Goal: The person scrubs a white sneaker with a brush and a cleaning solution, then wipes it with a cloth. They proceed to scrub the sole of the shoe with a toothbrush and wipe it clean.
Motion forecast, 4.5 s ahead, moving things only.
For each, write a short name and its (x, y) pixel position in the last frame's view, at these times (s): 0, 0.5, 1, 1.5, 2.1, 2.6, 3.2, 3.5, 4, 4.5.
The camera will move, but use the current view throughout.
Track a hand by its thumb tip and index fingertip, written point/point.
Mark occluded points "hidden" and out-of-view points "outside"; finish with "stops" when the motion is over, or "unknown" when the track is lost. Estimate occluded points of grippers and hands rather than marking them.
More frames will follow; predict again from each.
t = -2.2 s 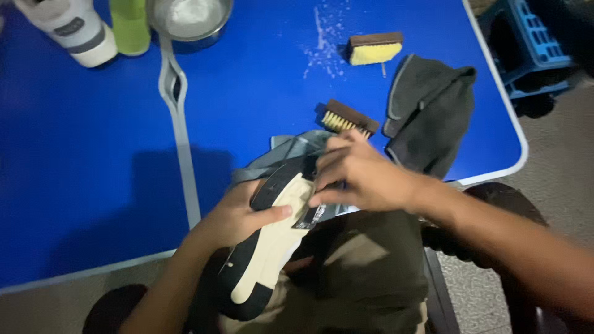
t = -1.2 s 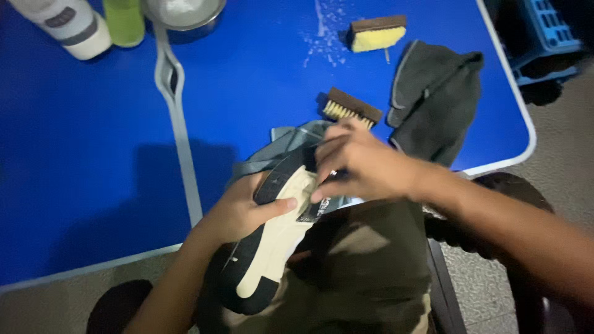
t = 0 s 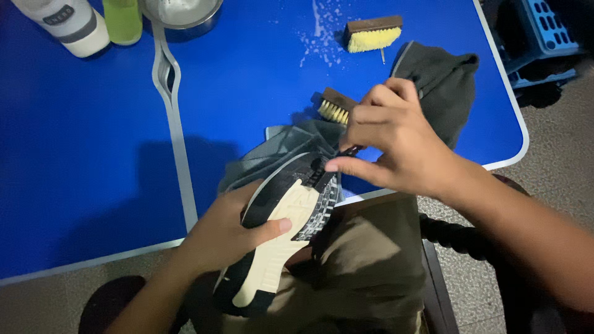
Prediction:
sneaker with black and cream sole: (277, 236) (282, 227) (289, 225) (273, 242) (277, 231) stops
black toothbrush: (337, 159) (352, 159) (357, 159) (330, 191) (309, 198) (306, 208) (311, 188) (312, 174) (304, 196) (295, 201)
left hand: (287, 222)/(293, 185) (285, 222)/(277, 185) (290, 231)/(279, 194) (281, 220)/(281, 192) (281, 190)/(272, 186) (283, 191)/(277, 186) (288, 193)/(276, 189) (284, 176)/(275, 184) (273, 168)/(273, 175) (266, 166)/(273, 188)
right hand: (330, 174)/(348, 155) (338, 169)/(360, 151) (339, 173)/(365, 164) (318, 200)/(340, 185) (300, 196)/(318, 188) (297, 206)/(317, 194) (301, 184)/(320, 175) (299, 181)/(319, 171) (290, 195)/(310, 184) (283, 200)/(305, 190)

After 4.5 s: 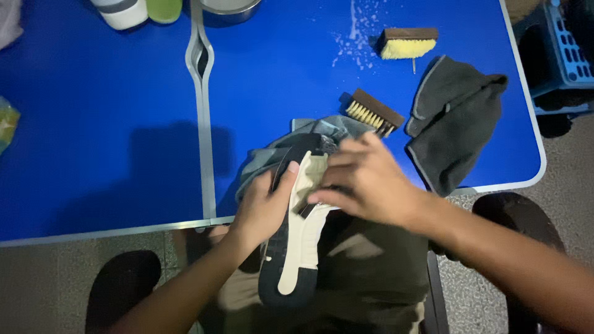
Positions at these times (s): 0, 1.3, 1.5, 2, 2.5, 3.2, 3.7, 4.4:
sneaker with black and cream sole: (299, 222) (328, 204) (324, 208) (322, 211) (322, 227) (327, 220) stops
black toothbrush: (321, 193) outside outside outside (376, 138) (339, 189) (337, 189) (335, 194)
left hand: (296, 155)/(296, 179) (301, 164)/(308, 186) (302, 166)/(309, 184) (299, 165)/(308, 182) (294, 175)/(306, 178) (300, 188)/(299, 180) (301, 185)/(300, 180) (302, 183)/(300, 180)
right hand: (310, 191)/(331, 183) outside outside outside (375, 142)/(378, 130) (332, 196)/(338, 185) (332, 190)/(341, 184) (327, 195)/(337, 187)

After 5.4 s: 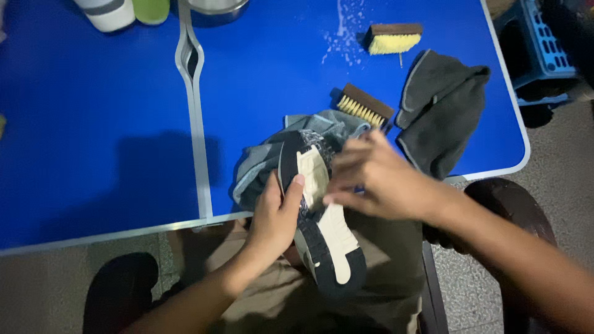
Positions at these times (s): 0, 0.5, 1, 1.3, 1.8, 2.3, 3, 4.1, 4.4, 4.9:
black toothbrush: (334, 197) (334, 196) (334, 171) (348, 165) (354, 172) (335, 188) (335, 163) (340, 164) (354, 162) (347, 171)
left hand: (298, 174)/(296, 180) (299, 170)/(297, 173) (301, 161)/(294, 163) (301, 162)/(300, 169) (304, 167)/(303, 170) (305, 170)/(301, 167) (294, 167)/(298, 173) (303, 170)/(305, 171) (313, 176)/(307, 172) (308, 178)/(305, 176)
right hand: (324, 198)/(330, 194) (326, 197)/(334, 193) (324, 177)/(333, 175) (341, 172)/(350, 169) (345, 178)/(353, 173) (329, 180)/(343, 178) (331, 163)/(341, 164) (335, 165)/(344, 168) (349, 165)/(357, 165) (343, 171)/(352, 168)

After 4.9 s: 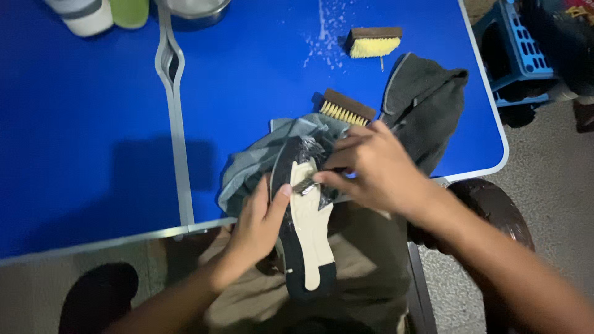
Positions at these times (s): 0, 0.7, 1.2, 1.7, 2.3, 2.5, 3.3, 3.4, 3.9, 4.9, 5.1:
black toothbrush: (326, 175) (326, 172) (319, 190) (312, 203) (336, 156) (330, 165) (350, 137) (360, 124) (339, 161) (349, 161) (342, 163)
left hand: (288, 182)/(286, 180) (285, 183)/(293, 177) (288, 185)/(292, 182) (286, 185)/(291, 180) (293, 185)/(294, 182) (295, 189)/(295, 185) (294, 190)/(297, 182) (298, 192)/(298, 185) (298, 193)/(301, 186) (293, 181)/(299, 182) (289, 177)/(297, 181)
right hand: (321, 175)/(331, 172) (314, 181)/(335, 173) (311, 189)/(326, 185) (306, 196)/(320, 191) (330, 157)/(345, 155) (328, 163)/(344, 161) (340, 142)/(358, 140) (348, 130)/(362, 127) (333, 168)/(346, 160) (338, 164)/(350, 162) (331, 162)/(344, 161)

